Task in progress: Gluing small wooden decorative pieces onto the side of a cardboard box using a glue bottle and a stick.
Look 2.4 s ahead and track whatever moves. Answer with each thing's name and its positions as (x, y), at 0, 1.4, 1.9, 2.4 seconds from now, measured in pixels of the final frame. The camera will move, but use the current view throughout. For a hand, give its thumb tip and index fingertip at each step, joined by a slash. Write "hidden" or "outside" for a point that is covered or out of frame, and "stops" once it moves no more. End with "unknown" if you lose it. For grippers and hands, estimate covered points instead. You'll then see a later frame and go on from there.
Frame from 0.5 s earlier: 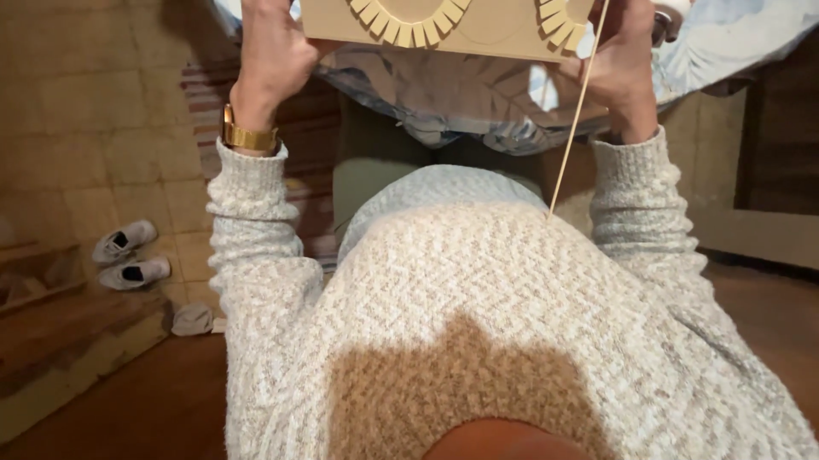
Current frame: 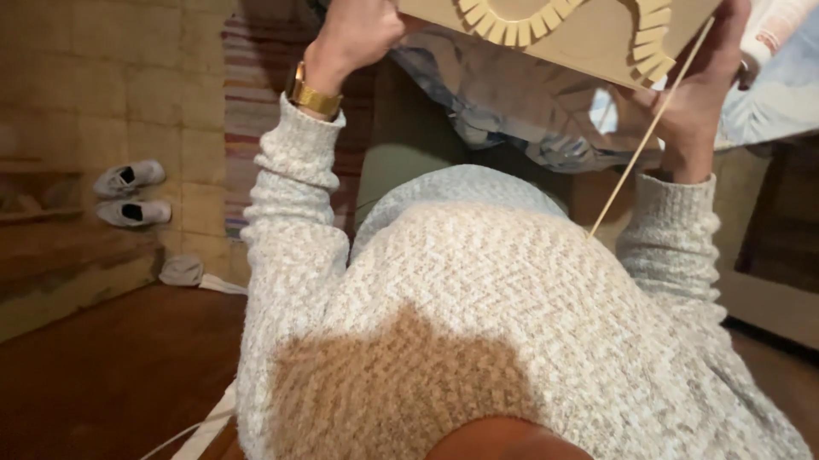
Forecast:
cardboard box with wavy decorative trim: (563, 31) (559, 42) (623, 24) (577, 41)
thin wooden stick: (653, 125) (659, 139) (684, 139) hidden
left hand: (406, 23)/(407, 15) (422, 31)/(431, 4) unknown
right hand: (613, 91)/outside (624, 101)/(725, 6) (646, 96)/outside outside

